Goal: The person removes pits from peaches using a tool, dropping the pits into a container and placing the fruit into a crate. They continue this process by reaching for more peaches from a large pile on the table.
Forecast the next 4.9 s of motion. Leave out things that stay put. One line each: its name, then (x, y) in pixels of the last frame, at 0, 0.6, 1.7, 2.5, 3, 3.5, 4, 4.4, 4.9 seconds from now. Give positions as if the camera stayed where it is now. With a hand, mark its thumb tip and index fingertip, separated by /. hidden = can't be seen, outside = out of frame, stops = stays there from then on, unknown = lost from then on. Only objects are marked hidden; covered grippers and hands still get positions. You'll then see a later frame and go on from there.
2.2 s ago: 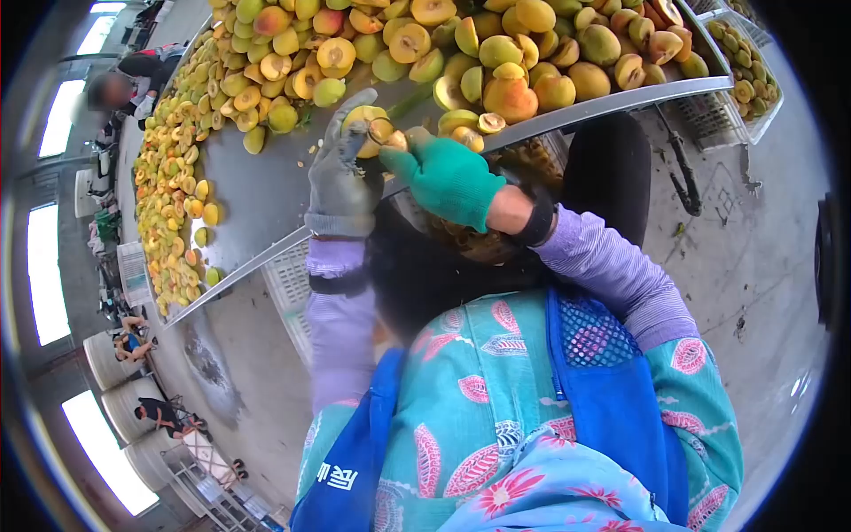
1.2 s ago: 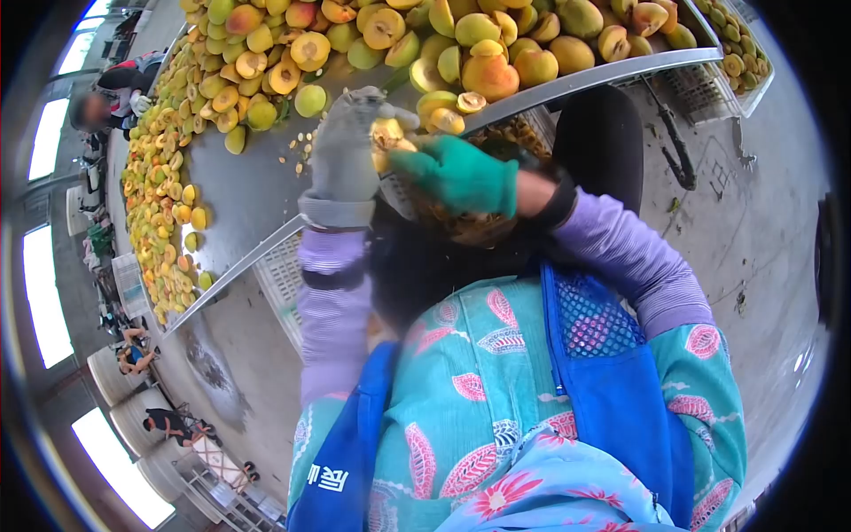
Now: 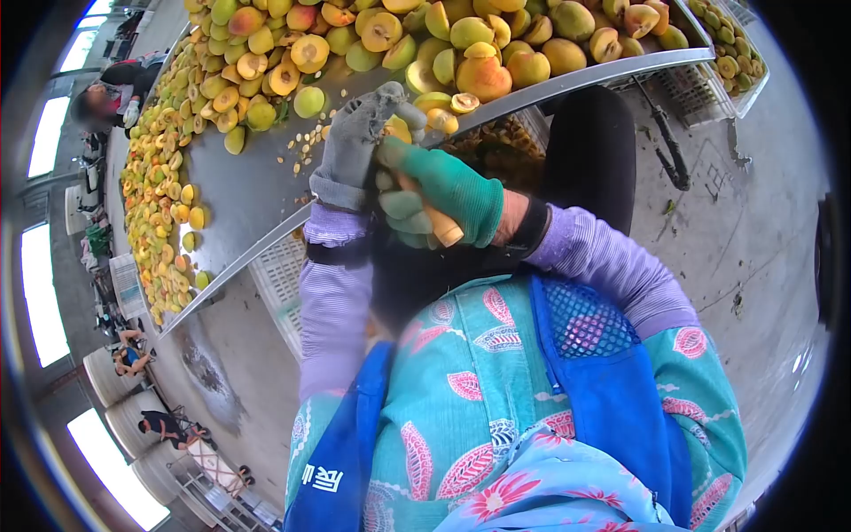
wooden-handled pitting tool: (423, 203) (391, 233) (375, 139) (423, 188) (412, 198) (452, 199) (407, 110) (398, 145) (418, 185)
yellow-green peach half: (396, 132) (311, 196) hidden hidden hidden hidden hidden hidden hidden
green peach half: (308, 101) (308, 101) (347, 134) (394, 129) (395, 126) hidden hidden hidden hidden
yellow-green peach half: (420, 77) (420, 77) (420, 77) (420, 77) (420, 77) (420, 77) (375, 113) (377, 140) (385, 133)
left hand: (392, 93)/(408, 108) (308, 187)/(324, 179) (322, 112)/(342, 96) (377, 92)/(402, 107) (389, 87)/(413, 119) (302, 153)/(301, 155) (367, 106)/(364, 85) (370, 135)/(367, 111) (356, 113)/(377, 104)
right hand: (381, 149)/(386, 187) (354, 194)/(375, 236) (358, 177)/(363, 135) (381, 136)/(382, 171) (378, 143)/(383, 179) (422, 152)/(418, 191) (390, 115)/(406, 123) (389, 176)/(394, 145) (388, 158)/(388, 174)

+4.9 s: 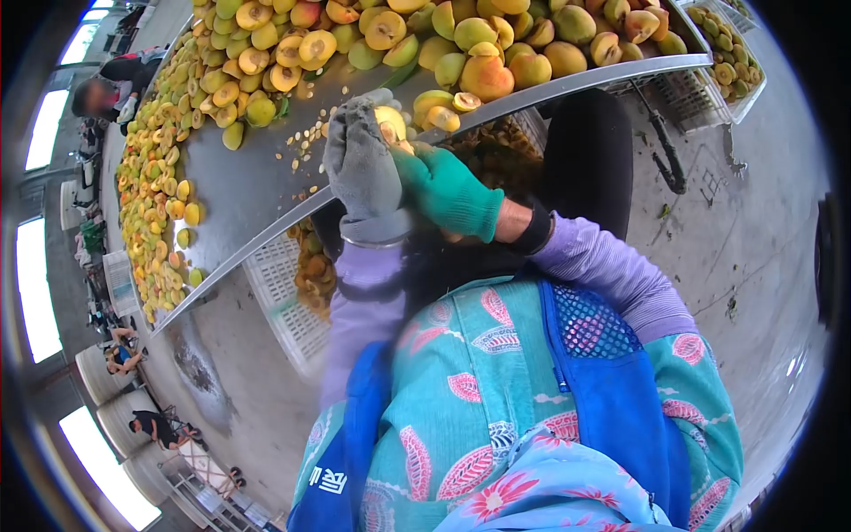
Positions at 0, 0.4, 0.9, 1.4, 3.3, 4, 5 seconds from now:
wooden-handled pitting tool: (420, 181) (434, 213) (414, 220) (489, 182) (449, 176) (416, 172) (450, 203)
yellow-green peach half: (388, 128) (406, 138) (305, 207) hidden hidden hidden hidden
yellow-green peach half: (431, 106) (431, 106) (431, 106) (429, 93) (387, 134) (388, 101) hidden
left hand: (361, 106)/(382, 99) (402, 102)/(413, 109) (322, 181)/(309, 166) (426, 84)/(427, 71) (386, 101)/(397, 98) (370, 72)/(390, 74) (275, 206)/(274, 199)
right hand: (391, 152)/(390, 169) (398, 150)/(401, 193) (381, 175)/(385, 222) (464, 125)/(461, 155) (392, 139)/(406, 176) (381, 114)/(386, 149) (415, 163)/(416, 200)

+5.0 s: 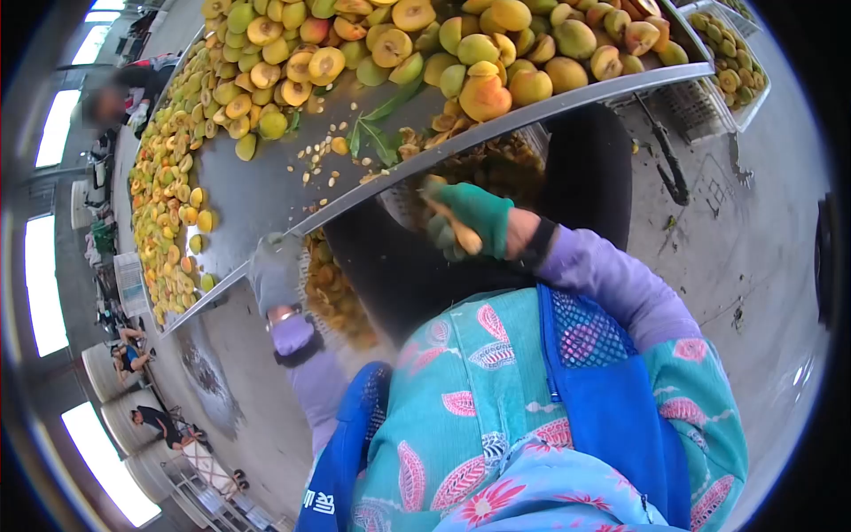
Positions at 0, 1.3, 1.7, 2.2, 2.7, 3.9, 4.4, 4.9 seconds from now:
wooden-handled pitting tool: (451, 219) (412, 154) (423, 199) (383, 230) (385, 231) (433, 135) (425, 145) (437, 209)
green peach half: (453, 80) (399, 146) (404, 122) (350, 165) (340, 175) hidden hidden hidden
large orange peach half: (484, 98) (484, 98) (484, 98) (484, 98) (484, 98) (396, 132) (407, 132) (418, 129)
left hand: (286, 218)/(285, 211) (377, 111)/(392, 105) (402, 94)/(419, 114) (321, 139)/(352, 141) (306, 155)/(334, 151) (383, 113)/(394, 96) (377, 109)/(395, 99) (400, 97)/(408, 101)
right hand: (417, 181)/(419, 216) (391, 153)/(401, 173) (392, 135)/(390, 170) (345, 184)/(350, 225) (350, 187)/(366, 227) (425, 155)/(443, 151) (416, 152)/(429, 158) (406, 136)/(405, 179)

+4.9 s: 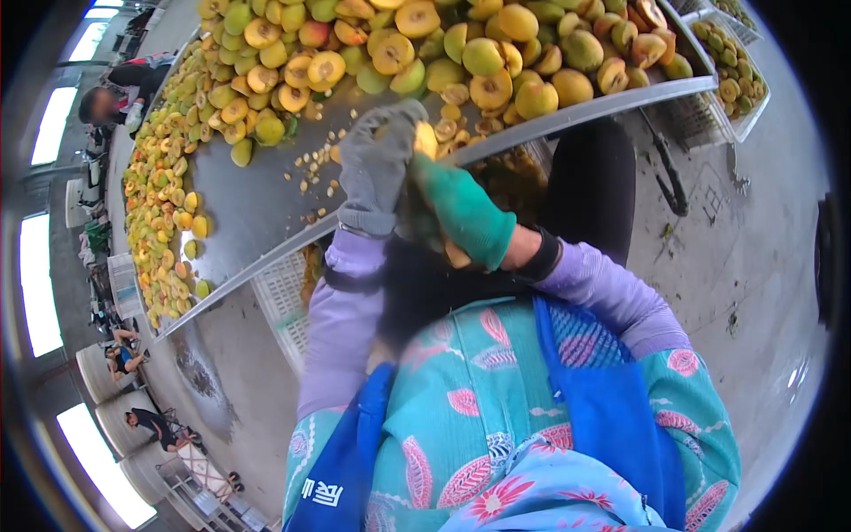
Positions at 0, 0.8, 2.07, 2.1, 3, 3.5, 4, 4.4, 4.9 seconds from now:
wooden-handled pitting tool: (443, 229) (389, 215) (425, 91) (423, 98) (407, 166) (421, 233) (417, 226) (426, 227) (409, 222)
large orange peach half: (422, 141) (354, 148) hidden hidden hidden hidden hidden hidden hidden
yellow peach half: (392, 53) (392, 53) (378, 98) (380, 101) (395, 151) (396, 139) (393, 128) (395, 129) (398, 138)
left hand: (406, 111)/(413, 113) (302, 127)/(350, 117) (385, 111)/(373, 87) (375, 110)/(370, 87) (385, 136)/(387, 119) (365, 121)/(378, 113) (357, 112)/(374, 104) (367, 102)/(392, 103) (384, 116)/(405, 115)
right hand: (413, 153)/(410, 197) (361, 160)/(363, 207) (417, 91)/(430, 102) (413, 100)/(425, 110) (396, 177)/(417, 173) (382, 171)/(383, 206) (381, 157)/(377, 187) (380, 143)/(371, 192) (379, 160)/(377, 212)

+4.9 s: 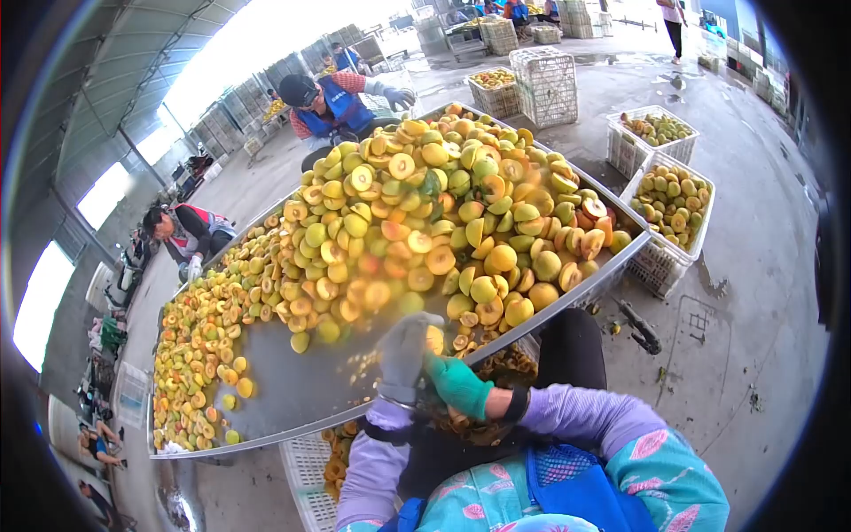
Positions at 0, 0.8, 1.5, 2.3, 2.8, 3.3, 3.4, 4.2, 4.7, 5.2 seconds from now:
wooden-handled pitting tool: (440, 386) (445, 386) (469, 388) (439, 367) (450, 391) (446, 393) (447, 388) (454, 400) (456, 400) (482, 352)
yellow peach half: (433, 340) (447, 353) hidden hidden hidden hidden hidden hidden hidden hidden
yellow peach half: hidden hidden (425, 336) (425, 352) (431, 355) (429, 355) (433, 355) (445, 354) (335, 426) hidden
left hand: (427, 327)/(437, 328) (441, 329)/(455, 342) (410, 343)/(400, 335) (410, 343)/(422, 335) (413, 340)/(418, 341) (412, 334)/(425, 339) (425, 337)/(432, 341) (438, 324)/(450, 341) (331, 408)/(336, 410) (416, 298)/(414, 293)
right hand: (425, 350)/(421, 381) (426, 356)/(431, 382) (456, 358)/(455, 380) (436, 371)/(442, 373) (431, 368)/(430, 380) (427, 372)/(426, 386) (428, 371)/(428, 390) (438, 360)/(432, 385) (433, 370)/(436, 397) (467, 326)/(462, 346)

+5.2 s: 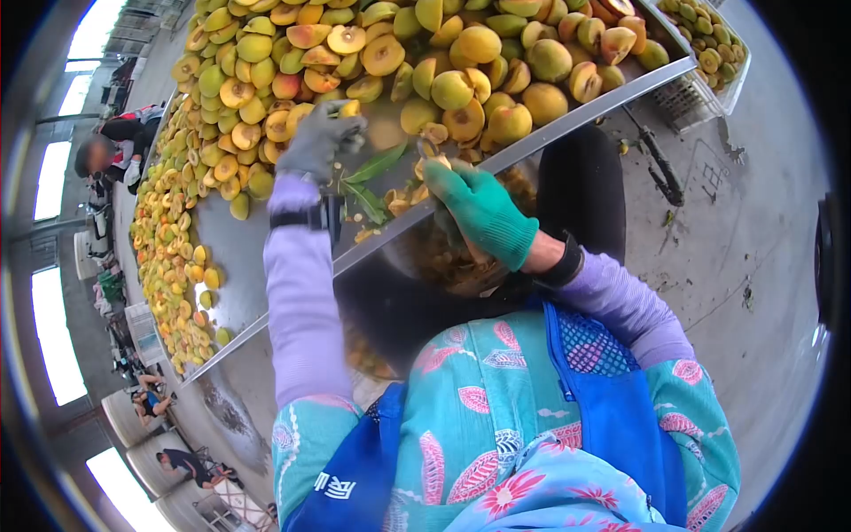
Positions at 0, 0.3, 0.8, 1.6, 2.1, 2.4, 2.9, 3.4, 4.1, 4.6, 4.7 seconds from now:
wooden-handled pitting tool: (455, 206) (379, 195) (384, 209) (413, 265) (411, 263) (403, 270) (419, 267) (450, 183) (379, 204) (407, 260) (412, 270)
green peach half: (347, 112) (352, 190) (361, 194) (395, 181) (382, 175) (379, 195) (298, 302) hidden hidden hidden hidden
yellow-green peach half: hidden (365, 102) (365, 102) (365, 102) (365, 102) (365, 102) (365, 102) (372, 101) (358, 200) (369, 206) (372, 219)
left hand: (349, 120)/(348, 111) (311, 172)/(352, 155) (332, 188)/(354, 167) (379, 144)/(396, 154) (357, 148)/(382, 151) (370, 163)/(397, 185) (286, 269)/(290, 261) (378, 106)/(359, 98) (332, 183)/(352, 163) (343, 178)/(367, 163) (346, 179)/(379, 164)
right hand: (425, 165)/(423, 194) (368, 206)/(389, 201) (369, 212)/(379, 218) (380, 199)/(381, 234) (373, 194)/(376, 241) (366, 214)/(370, 255) (383, 214)/(391, 260) (420, 151)/(426, 174) (362, 218)/(386, 221) (374, 215)/(375, 246) (377, 213)/(375, 251)

